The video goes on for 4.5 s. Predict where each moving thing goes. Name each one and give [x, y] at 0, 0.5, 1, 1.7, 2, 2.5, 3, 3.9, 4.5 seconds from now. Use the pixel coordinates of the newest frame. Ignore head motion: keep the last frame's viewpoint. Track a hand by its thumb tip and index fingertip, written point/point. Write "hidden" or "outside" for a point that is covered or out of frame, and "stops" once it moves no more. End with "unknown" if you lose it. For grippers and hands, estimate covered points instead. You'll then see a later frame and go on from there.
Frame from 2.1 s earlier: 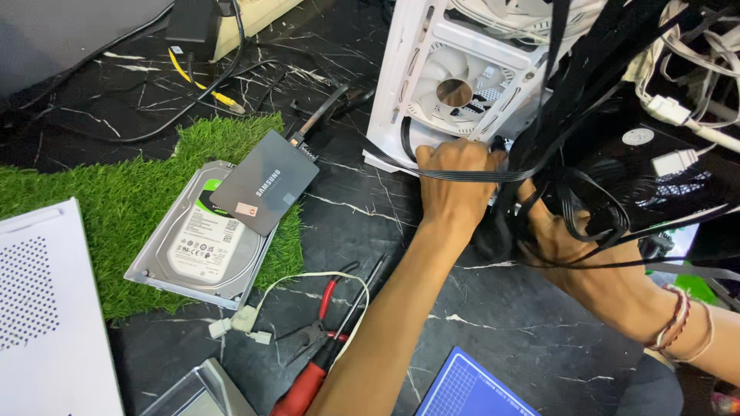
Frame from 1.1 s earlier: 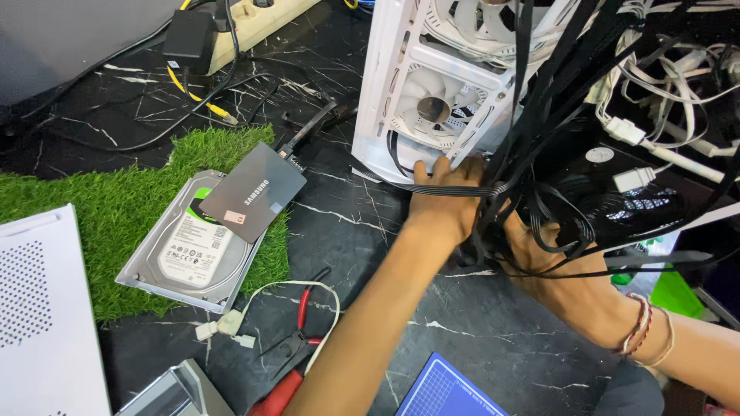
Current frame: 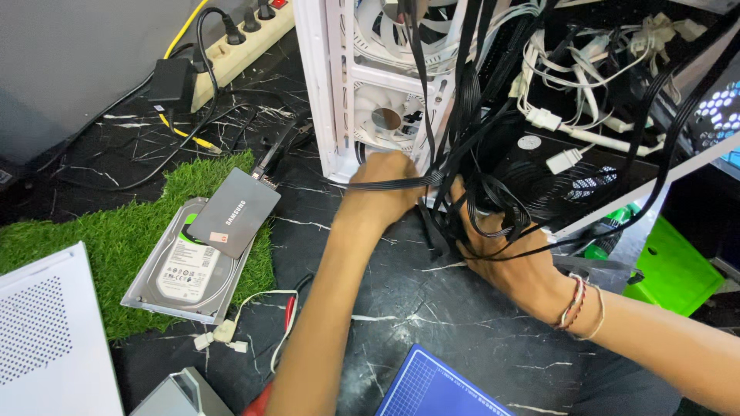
black cable with blue-tipped connector: hidden hidden hidden hidden hidden [450, 241] [476, 249] [526, 286] [486, 258]
bundle of flat black power cables: [465, 173] [461, 174] [456, 173] [468, 174] [472, 173] [480, 206] [501, 202] [510, 201] [510, 201]
left hand: [419, 195]/[412, 191] [426, 187]/[423, 185] [422, 213]/[418, 225] [423, 199]/[420, 179] [413, 178]/[405, 181] [470, 277]/[440, 236] [531, 268]/[461, 228] [581, 348]/[511, 305] [493, 287]/[481, 301]
right hand: [514, 268]/[505, 252] [501, 282]/[495, 264] [493, 289]/[493, 268] [468, 260]/[476, 230] [460, 257]/[473, 222] [461, 281]/[490, 253] [471, 349]/[475, 340] [438, 326]/[452, 329] [438, 361]/[443, 339]

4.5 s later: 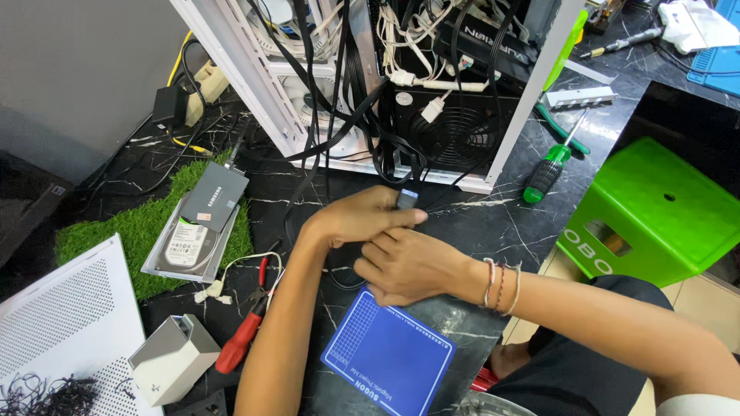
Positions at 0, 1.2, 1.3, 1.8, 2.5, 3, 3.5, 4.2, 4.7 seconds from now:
black cable with blue-tipped connector: [407, 200] [344, 158] [329, 157] [345, 140] [324, 142] [338, 143] [339, 145] hidden hidden
left hand: [414, 224]/[409, 238] [336, 214]/[332, 224] [321, 209]/[322, 220] [330, 175]/[323, 185] [313, 167]/[323, 186] [325, 172]/[334, 185] [358, 151]/[362, 143] [377, 150]/[383, 134] [383, 156]/[380, 148]
right hand: [370, 288]/[376, 271] [365, 207]/[361, 168] [378, 204]/[368, 171] [352, 223]/[350, 213] [366, 182]/[381, 152] [366, 184]/[382, 147] [378, 178]/[373, 143] [383, 184]/[380, 164] [399, 220]/[388, 197]

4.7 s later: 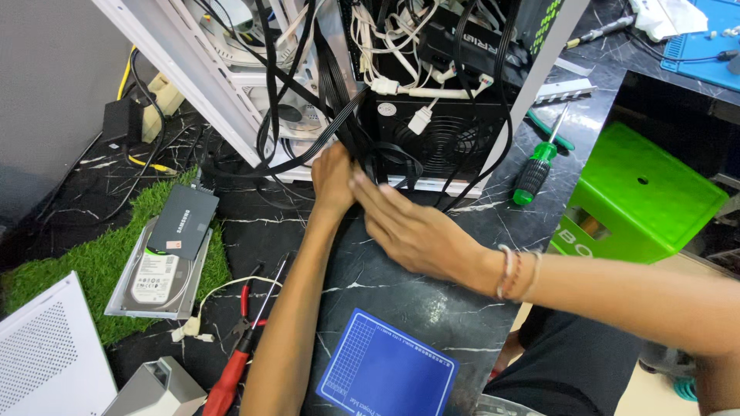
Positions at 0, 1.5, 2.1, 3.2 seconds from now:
black cable with blue-tipped connector: hidden [355, 197] [338, 177] [376, 232]
left hand: [360, 164]/[356, 154] [343, 172]/[341, 180] [333, 170]/[332, 171] [355, 256]/[359, 238]
right hand: [384, 236]/[370, 212] [538, 161]/[538, 153] [510, 169]/[508, 160] [423, 233]/[415, 243]

